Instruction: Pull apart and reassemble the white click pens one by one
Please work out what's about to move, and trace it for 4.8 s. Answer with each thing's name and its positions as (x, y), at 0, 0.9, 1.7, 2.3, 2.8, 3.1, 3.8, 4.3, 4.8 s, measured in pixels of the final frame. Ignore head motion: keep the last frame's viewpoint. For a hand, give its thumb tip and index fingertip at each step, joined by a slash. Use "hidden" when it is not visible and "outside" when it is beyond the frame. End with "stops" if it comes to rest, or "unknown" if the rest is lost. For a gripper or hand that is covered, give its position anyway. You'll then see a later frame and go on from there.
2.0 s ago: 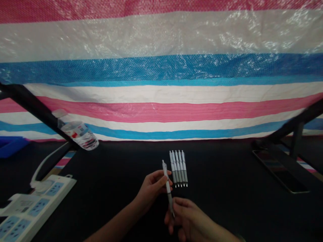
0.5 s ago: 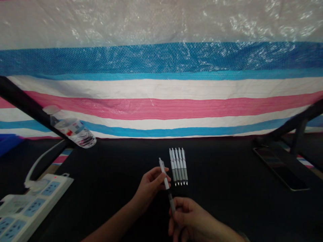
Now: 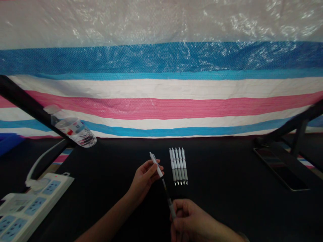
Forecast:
white click pen with grey grip: (164, 183) (168, 184) (168, 184) (167, 183) (166, 185) (165, 185) (164, 186) (163, 179) (167, 165)
left hand: (159, 164)/(159, 162) (168, 175)/(168, 173) (167, 174)/(168, 173) (166, 174)/(168, 173) (168, 174)/(162, 159) (167, 175)/(162, 160) (166, 172)/(159, 160) (165, 167)/(158, 156) (169, 158)/(167, 147)
right hand: (170, 227)/(170, 218) (174, 199)/(170, 207) (175, 197)/(171, 209) (174, 197)/(165, 212) (172, 202)/(166, 205) (173, 200)/(168, 204) (172, 200)/(169, 203) (176, 197)/(172, 201) (176, 188)/(170, 184)

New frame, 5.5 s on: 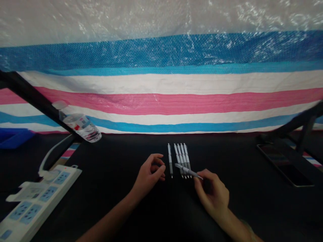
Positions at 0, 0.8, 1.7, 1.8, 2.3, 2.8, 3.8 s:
white click pen with grey grip: (189, 171) (172, 182) stops
left hand: (166, 166)/(164, 158) (169, 170)/(171, 170) (167, 166)/(169, 167) stops
right hand: (196, 178)/(195, 176) (179, 194)/(169, 211) (176, 195)/(173, 204) (175, 199)/(173, 202) (176, 196)/(172, 200) (176, 196)/(171, 201) (174, 208)/(177, 206)

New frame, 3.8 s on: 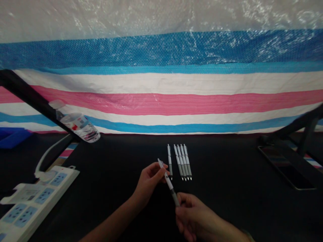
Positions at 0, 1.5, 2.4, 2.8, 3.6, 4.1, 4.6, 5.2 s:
white click pen with grey grip: (170, 184) (169, 183) (168, 185) (166, 185) (166, 181) (167, 162) stops
left hand: (167, 167)/(167, 167) (165, 167)/(167, 167) (168, 169)/(163, 160) (168, 169)/(162, 160) (166, 164)/(160, 158) (168, 151)/(166, 143) (168, 173)/(174, 163) (169, 181)/(176, 170)
right hand: (173, 211)/(176, 209) (177, 193)/(172, 208) (175, 197)/(169, 204) (174, 196)/(169, 203) (173, 197)/(169, 202) (173, 198)/(169, 201) (184, 188)/(172, 182) (178, 187)/(174, 185)

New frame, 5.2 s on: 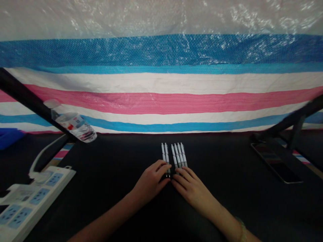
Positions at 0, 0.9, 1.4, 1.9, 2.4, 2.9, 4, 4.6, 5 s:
white click pen with grey grip: (175, 160) (192, 170) (166, 181) (167, 183) (166, 182) (166, 183) (161, 181) (166, 184) (165, 182)
left hand: (166, 179)/(173, 168) (160, 170)/(160, 162) (160, 167)/(161, 169) (160, 166)/(163, 171) (160, 165)/(164, 170) (159, 164)/(162, 169) (147, 155)/(150, 159) (160, 169)/(162, 174) (157, 167)/(160, 171)
right hand: (175, 185)/(171, 182) (202, 175)/(205, 176) (177, 189)/(169, 197) (173, 194)/(169, 201) (173, 194)/(170, 200) (173, 194)/(170, 198) (171, 215)/(175, 207) (173, 199)/(175, 205) (173, 196)/(174, 201)

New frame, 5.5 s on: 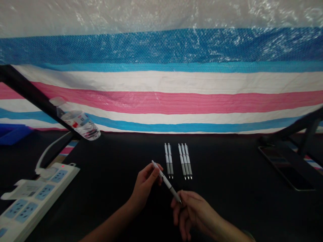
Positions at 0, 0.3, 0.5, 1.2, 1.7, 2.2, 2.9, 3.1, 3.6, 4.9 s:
white click pen with grey grip: (167, 182) (168, 183) (168, 183) (168, 183) (167, 186) (166, 184) (165, 181) (164, 178) (165, 160) (165, 160)
white click pen with grey grip: (182, 161) (182, 161) (182, 161) (182, 161) (182, 161) (182, 161) (182, 161) (182, 161) (182, 161) (183, 171)
left hand: (160, 167)/(163, 172) (160, 167)/(162, 172) (160, 167)/(162, 172) (167, 170)/(164, 158) (169, 173)/(165, 159) (166, 170)/(162, 158) (164, 167)/(159, 156) (163, 164)/(159, 154) (165, 153)/(161, 141) (162, 181)/(164, 172)
right hand: (178, 190)/(174, 203) (178, 193)/(175, 205) (175, 198)/(176, 207) (174, 199)/(166, 207) (174, 209)/(166, 209) (176, 211)/(166, 207) (175, 214)/(165, 205) (174, 215)/(165, 204) (173, 216)/(166, 209) (188, 191)/(177, 189)

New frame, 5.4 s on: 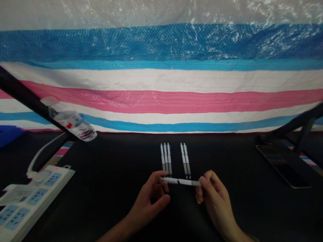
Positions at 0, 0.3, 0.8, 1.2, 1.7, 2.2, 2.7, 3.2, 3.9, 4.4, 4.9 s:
white click pen with grey grip: (185, 182) (172, 187) (172, 193) (169, 192) (168, 190) (169, 190) (169, 183) (170, 187) (167, 190) stops
left hand: (169, 192)/(167, 177) (161, 181)/(161, 183) (160, 184)/(157, 193) (154, 183)/(153, 193) (153, 182)/(152, 193) (153, 182)/(152, 192) (148, 175)/(147, 185) (152, 178)/(151, 188) (156, 182)/(153, 189) (154, 180)/(152, 189) (155, 179)/(153, 185)
right hand: (200, 176)/(205, 186) (185, 187)/(178, 198) (184, 198)/(178, 194) (185, 193)/(185, 205) (189, 188)/(189, 209) (187, 189)/(185, 195) (199, 185)/(199, 191) (194, 189)/(193, 193) (185, 195)/(180, 204) (183, 194)/(182, 203) (181, 198)/(182, 209)

